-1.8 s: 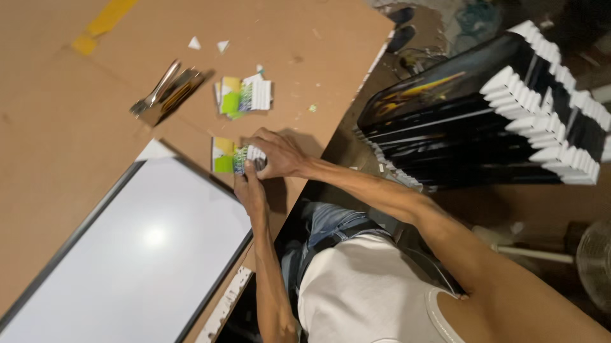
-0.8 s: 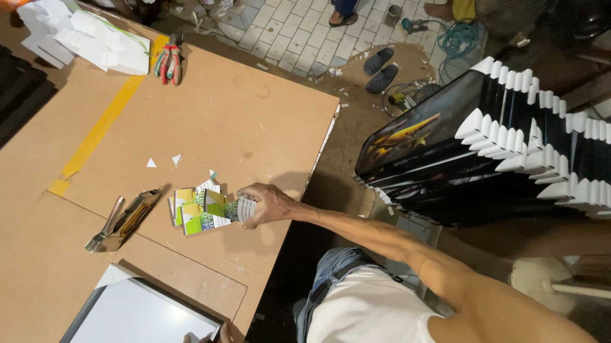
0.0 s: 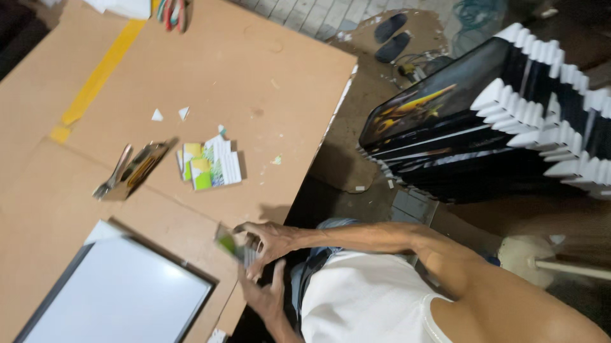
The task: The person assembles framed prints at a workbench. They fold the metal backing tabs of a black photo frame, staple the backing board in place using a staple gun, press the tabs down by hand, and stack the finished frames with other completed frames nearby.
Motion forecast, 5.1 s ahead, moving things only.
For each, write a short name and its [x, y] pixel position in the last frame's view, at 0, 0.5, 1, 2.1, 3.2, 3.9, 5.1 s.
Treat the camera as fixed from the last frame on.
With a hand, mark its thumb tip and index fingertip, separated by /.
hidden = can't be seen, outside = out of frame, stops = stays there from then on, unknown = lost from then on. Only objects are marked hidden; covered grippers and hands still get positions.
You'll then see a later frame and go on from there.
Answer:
long black picture frame with white backing: [110, 300] [110, 300] [110, 300] [110, 300] [110, 300] outside outside
green and white printed card: [237, 248] [262, 253] [238, 269] [235, 269] [237, 267] [235, 267] [230, 277]
left hand: [278, 263]/[239, 262] [273, 280]/[247, 287] [255, 287]/[243, 289] [236, 292]/[225, 291] [238, 291]/[227, 290] [238, 290]/[227, 288] [230, 289]/[217, 285]
right hand: [253, 276]/[238, 232] [265, 235]/[260, 231] [241, 252]/[240, 250] [233, 252]/[228, 246] [234, 250]/[227, 245] [236, 258]/[220, 251] [242, 273]/[242, 266]

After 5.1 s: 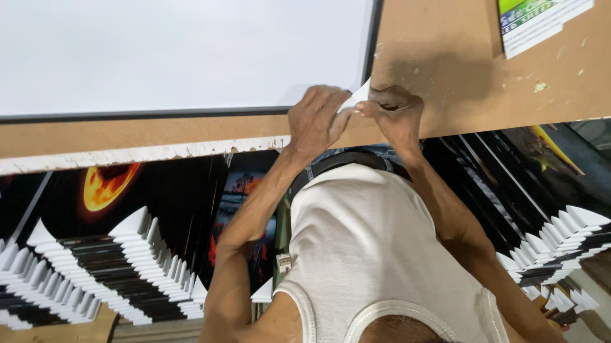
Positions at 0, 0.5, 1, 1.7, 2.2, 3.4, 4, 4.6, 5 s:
long black picture frame with white backing: [181, 52] [181, 52] [181, 52] [181, 52] [181, 52] [181, 52] outside [111, 84] [106, 98]
metal staple gun with yellow trim: hidden hidden [480, 30] [394, 136] [398, 129] [454, 68] stops
green and white printed card: [357, 97] [352, 95] [358, 100] [364, 113] [362, 108] outside stops
green and white printed card: [530, 26] [530, 26] hidden hidden hidden outside [127, 121] [131, 187] [127, 184]
left hand: [352, 112]/[350, 95] [343, 113]/[342, 110] [341, 115]/[347, 111] [348, 122]/[374, 102] [355, 121]/[381, 91] [362, 107]/[373, 68] [127, 125]/[122, 111] [123, 177]/[119, 155] [126, 179]/[124, 156]

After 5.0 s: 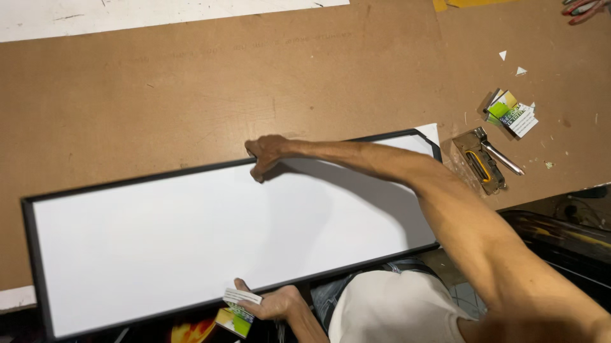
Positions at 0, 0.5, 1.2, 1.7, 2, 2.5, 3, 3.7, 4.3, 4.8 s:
long black picture frame with white backing: [239, 233] [178, 142] [291, 165] [276, 176] [276, 176] [276, 176] [276, 176] [292, 163] stops
green and white printed card: [239, 311] [258, 210] [282, 87] [313, 135] [397, 127] [400, 93] [391, 115] stops
left hand: [243, 300]/[237, 284] [107, 120]/[114, 99] [285, 104]/[279, 110] [324, 156]/[324, 158] [391, 152]/[390, 166] [381, 83]/[376, 84] [373, 111]/[374, 109] [385, 116]/[382, 104] [388, 113]/[385, 109] [388, 110]/[392, 99]
right hand: [254, 177]/[257, 161] outside [322, 228]/[315, 228] [391, 190]/[384, 177] [428, 135]/[420, 138] [414, 94]/[414, 95] [400, 126]/[401, 126] [397, 118]/[397, 123] [394, 122]/[395, 120] [398, 125]/[399, 119]

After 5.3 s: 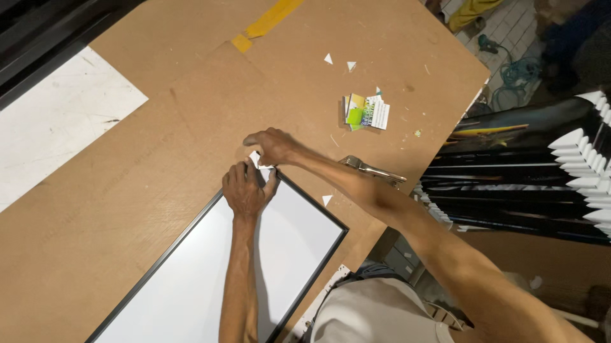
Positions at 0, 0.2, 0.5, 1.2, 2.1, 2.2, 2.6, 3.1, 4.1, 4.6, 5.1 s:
metal staple gun with yellow trim: [372, 171] [372, 171] [372, 171] [372, 171] [278, 134] [278, 134] [276, 135] [288, 118] [295, 116] stops
green and white printed card: [368, 111] [368, 111] [368, 111] [368, 111] [368, 111] [368, 111] [368, 111] [368, 111] [363, 137] [384, 196] [378, 194]
left hand: [272, 169]/[249, 160] [283, 167]/[249, 165] [271, 167]/[244, 166] [264, 167]/[245, 167] [271, 161]/[258, 163] [272, 160]/[258, 163] [274, 157]/[261, 162] [268, 162]/[249, 163] [360, 191]/[352, 182] [339, 227]/[326, 220] [311, 248]/[296, 245]
right hand: [262, 163]/[251, 147] [261, 158]/[248, 150] [241, 167]/[241, 153] [378, 186]/[371, 166] [299, 114]/[289, 116] [298, 114]/[288, 117] [297, 122]/[285, 123] [308, 128]/[300, 114] [370, 167]/[375, 128] [382, 178]/[375, 169] [378, 178]/[368, 174]

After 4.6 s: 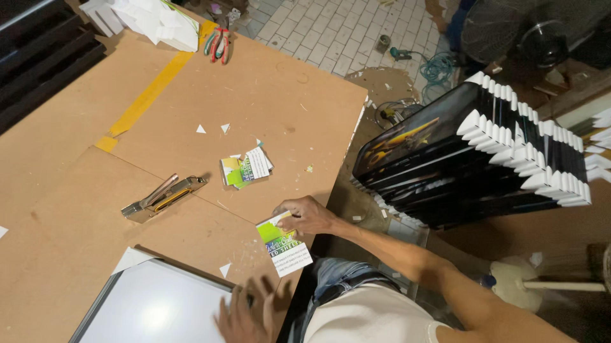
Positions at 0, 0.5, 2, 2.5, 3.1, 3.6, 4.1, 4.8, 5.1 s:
long black picture frame with white backing: [153, 310] outside outside stops
green and white printed card: [284, 244] [288, 241] [247, 287] [246, 285] [245, 286] [247, 286] [241, 284] [250, 284] [251, 283]
left hand: [254, 291]/[241, 286] [238, 322]/[218, 325] [256, 309]/[246, 310] [252, 308]/[249, 310] [250, 308]/[243, 308] [256, 301]/[245, 300] [246, 285]/[246, 292] [268, 295]/[259, 294] [265, 300]/[258, 296]
right hand: [281, 225]/[276, 217] [288, 222]/[281, 221] [246, 267]/[247, 261] [244, 267]/[239, 262] [242, 267]/[239, 263] [240, 267]/[234, 268] [241, 274]/[245, 269] [249, 273]/[249, 268] [249, 263]/[253, 264]

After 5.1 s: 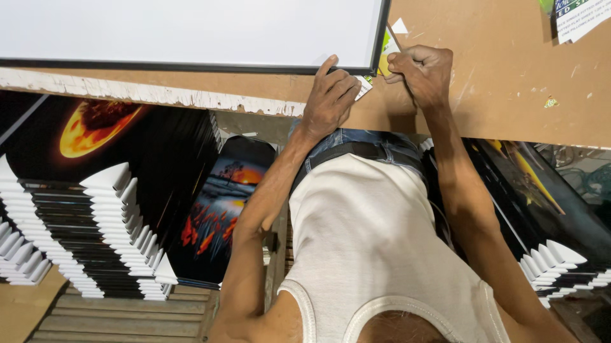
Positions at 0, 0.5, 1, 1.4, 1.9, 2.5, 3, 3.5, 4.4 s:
metal staple gun with yellow trim: hidden hidden hidden hidden hidden hidden hidden [487, 35] [404, 113]
green and white printed card: [376, 74] [369, 79] [373, 60] [373, 64] [364, 70] [365, 83] [369, 74] [372, 82] [377, 88]
left hand: [354, 95]/[358, 86] [359, 92]/[363, 86] [364, 80]/[366, 72] [369, 75]/[365, 71] [358, 87]/[362, 57] [351, 96]/[377, 70] [360, 89]/[359, 76] [362, 79]/[359, 82] [378, 71]/[381, 74]
right hand: [395, 55]/[391, 59] [395, 54]/[387, 57] [378, 58]/[380, 42] [378, 65]/[379, 55] [365, 85]/[373, 70] [374, 84]/[380, 77] [595, 56]/outside [475, 99]/[486, 53] [403, 135]/[416, 117]

